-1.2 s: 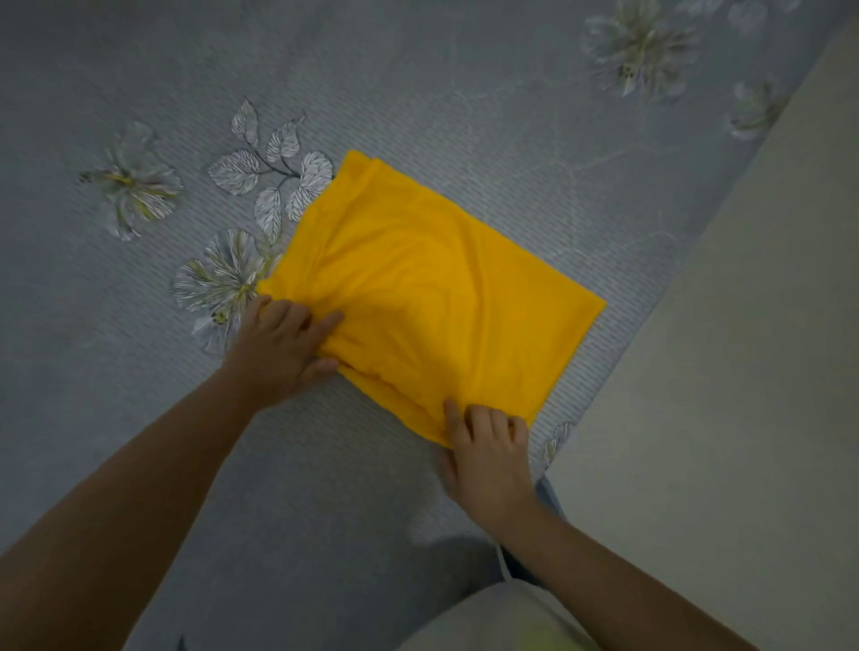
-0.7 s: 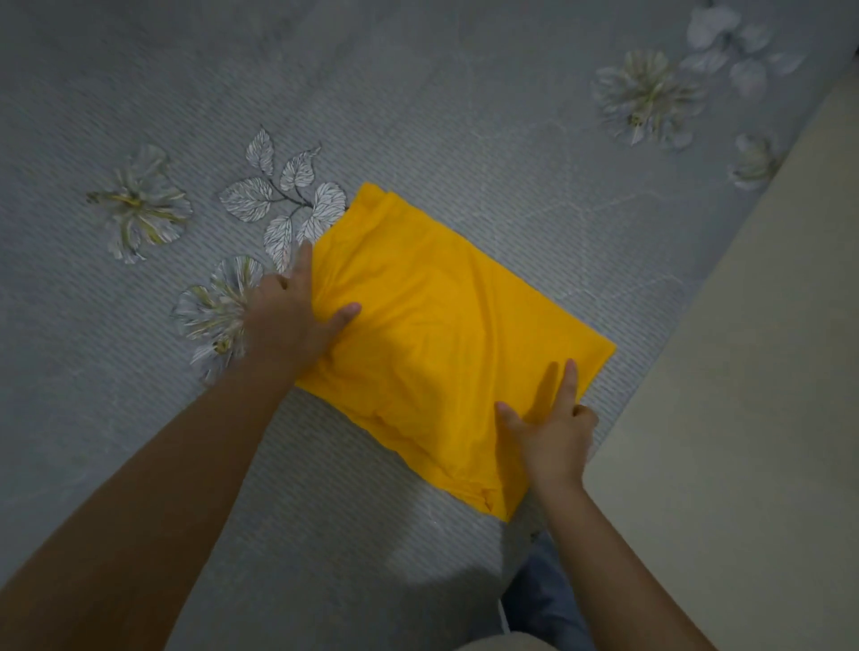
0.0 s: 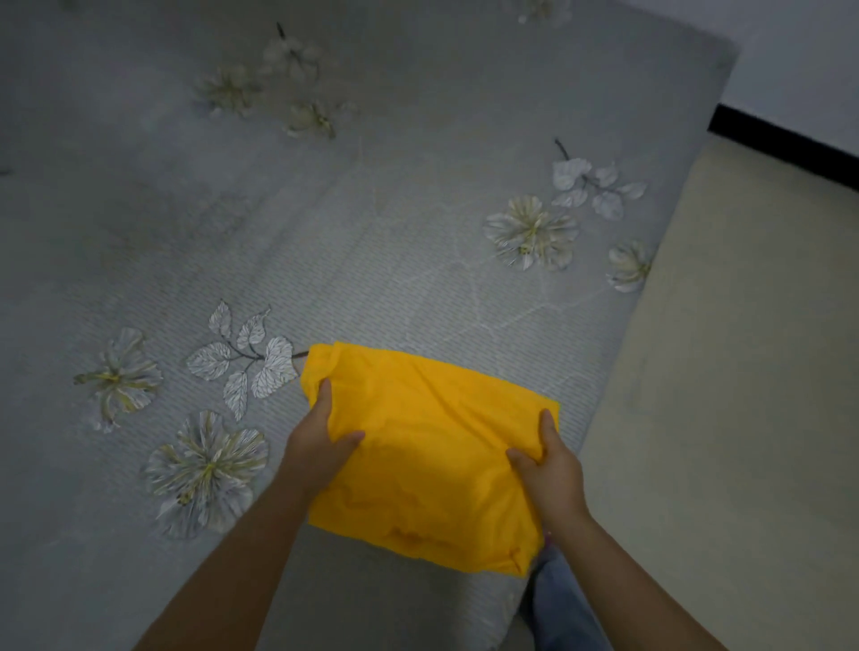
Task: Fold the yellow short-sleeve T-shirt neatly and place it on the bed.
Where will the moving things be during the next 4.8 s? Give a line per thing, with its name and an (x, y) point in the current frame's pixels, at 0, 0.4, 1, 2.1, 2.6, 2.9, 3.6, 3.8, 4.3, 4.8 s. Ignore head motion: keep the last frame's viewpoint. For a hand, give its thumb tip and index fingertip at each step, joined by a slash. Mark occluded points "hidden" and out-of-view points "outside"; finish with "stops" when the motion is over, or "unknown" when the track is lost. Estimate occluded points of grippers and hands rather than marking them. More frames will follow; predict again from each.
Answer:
folded yellow T-shirt: (429, 456) (644, 283) outside outside outside outside outside outside outside outside
left hand: (364, 427)/(320, 373) (561, 248)/(501, 176) outside outside outside outside outside outside outside outside
right hand: (507, 445)/(551, 405) (733, 256)/(788, 210) outside outside outside outside outside outside outside outside

